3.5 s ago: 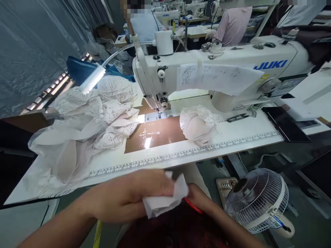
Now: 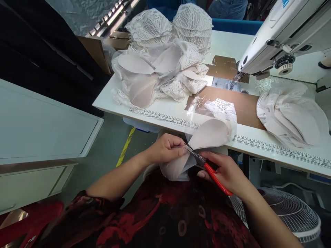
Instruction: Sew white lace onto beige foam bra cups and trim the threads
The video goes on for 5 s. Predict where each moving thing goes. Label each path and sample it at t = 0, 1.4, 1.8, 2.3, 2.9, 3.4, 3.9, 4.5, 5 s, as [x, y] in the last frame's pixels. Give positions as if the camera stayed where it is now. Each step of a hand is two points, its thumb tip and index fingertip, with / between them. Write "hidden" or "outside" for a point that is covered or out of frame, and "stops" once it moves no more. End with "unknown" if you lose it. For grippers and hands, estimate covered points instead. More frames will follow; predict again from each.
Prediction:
red-handled scissors: [208, 168] [204, 174] [212, 176] [247, 195] [224, 183] [213, 178] [213, 179] [216, 179] [214, 175]
beige bra cup pair with white lace: [197, 143] [196, 144] [201, 139] [201, 163] [182, 169] [182, 172] [183, 173] [189, 174] [197, 179]
left hand: [189, 151]/[185, 156] [187, 157]/[181, 163] [180, 152]/[185, 150] [201, 153]/[195, 160] [191, 161]/[197, 165] [191, 167]/[200, 169] [193, 167]/[200, 169] [200, 170]/[207, 173] [204, 187]/[209, 172]
right hand: [199, 173]/[195, 158] [194, 176]/[194, 168] [202, 182]/[199, 172] [236, 204]/[223, 182] [215, 190]/[209, 179] [203, 185]/[200, 172] [204, 183]/[204, 178] [206, 184]/[205, 179] [207, 173]/[203, 164]

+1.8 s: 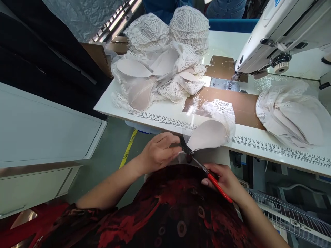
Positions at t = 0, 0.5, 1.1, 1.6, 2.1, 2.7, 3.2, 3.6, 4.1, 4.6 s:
red-handled scissors: [211, 177] [246, 198] [223, 185] [212, 180] [212, 180] [215, 181] [214, 176] [221, 186] [217, 171] [217, 169]
beige bra cup pair with white lace: [199, 140] [196, 164] [179, 171] [180, 174] [180, 175] [186, 175] [194, 180] [250, 185] outside [311, 111]
left hand: [178, 154]/[183, 151] [196, 155]/[191, 162] [188, 163]/[195, 166] [189, 169]/[197, 171] [190, 169]/[198, 171] [198, 171]/[205, 174] [201, 188]/[208, 174] [283, 198]/[253, 192] outside [311, 127]/[292, 122]
right hand: [201, 183]/[199, 173] [234, 206]/[221, 184] [213, 192]/[208, 181] [202, 187]/[199, 174] [203, 185]/[203, 179] [205, 186]/[205, 180] [207, 175]/[203, 165] [207, 170]/[204, 166] [211, 172]/[211, 169] [210, 171]/[211, 168]

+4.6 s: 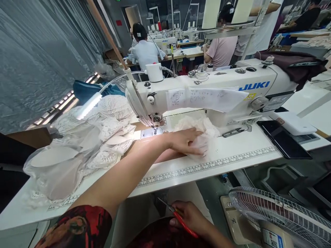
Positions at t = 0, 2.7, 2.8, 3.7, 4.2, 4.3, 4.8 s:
red-handled scissors: [178, 218] hidden [163, 225] [146, 235] [144, 236] [145, 235] [156, 238]
beige bra cup pair with white lace: [199, 136] [194, 140] stops
beige bra cup pair with white lace: [70, 146] [66, 209] [67, 206] [121, 215] [117, 218] [116, 219] [128, 203]
left hand: [199, 150]/[194, 148] [2, 173]/[46, 167] [8, 179]/[50, 177] [108, 237]/[117, 242] [105, 241]/[115, 244] [105, 242]/[114, 247] [108, 231]/[115, 223]

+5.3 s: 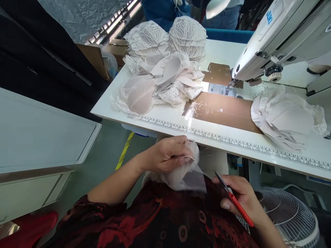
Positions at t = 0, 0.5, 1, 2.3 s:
red-handled scissors: [234, 198] [220, 186] [219, 189] [211, 185]
beige bra cup pair with white lace: [181, 171] [171, 175] [170, 175] [185, 171]
left hand: [188, 162]/[193, 163] [183, 169]/[189, 174] [183, 173]/[188, 177] [187, 174]/[193, 175]
right hand: [219, 204]/[211, 185] [209, 190]/[204, 178] [208, 195]/[203, 185] [202, 188]/[200, 181]

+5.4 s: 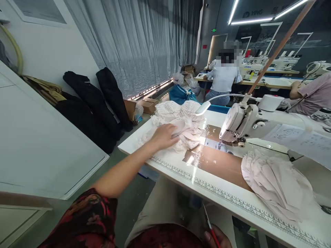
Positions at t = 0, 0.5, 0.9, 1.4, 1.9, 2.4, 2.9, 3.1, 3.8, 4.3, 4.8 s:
red-handled scissors: hidden hidden hidden outside [207, 243] [198, 234] [199, 232] [199, 231] outside [210, 232] [211, 234]
beige bra cup pair with white lace: [173, 131] [165, 133] [166, 153] [196, 187] [192, 197] [191, 196] [192, 196] [193, 196] [194, 203] [183, 223] [179, 215]
left hand: [180, 140]/[179, 131] [163, 136]/[163, 139] [173, 126]/[176, 138] [202, 188]/[200, 197] [183, 199]/[182, 206] [182, 203]/[180, 209] [183, 203]/[183, 210] [181, 201]/[183, 207] [188, 195]/[192, 201] [190, 219]/[196, 226] [186, 212]/[192, 217]

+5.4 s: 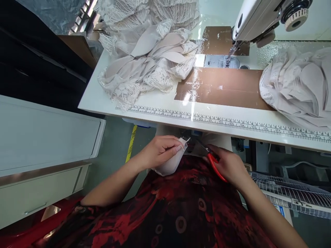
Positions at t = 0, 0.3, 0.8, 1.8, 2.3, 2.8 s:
red-handled scissors: [212, 159] [212, 166] [207, 166] [211, 163] [214, 160] [218, 157]
beige bra cup pair with white lace: [171, 160] [171, 160] [174, 163] [180, 164] [206, 170] outside
left hand: [180, 149]/[185, 151] [181, 150]/[186, 153] [184, 156]/[192, 157] [189, 157]/[197, 159] [212, 184]/[229, 181] unknown
right hand: [205, 158]/[204, 147] [203, 170]/[200, 157] [197, 171]/[193, 154] [201, 166]/[200, 162] [204, 158]/[205, 157] [208, 164]/[212, 157]

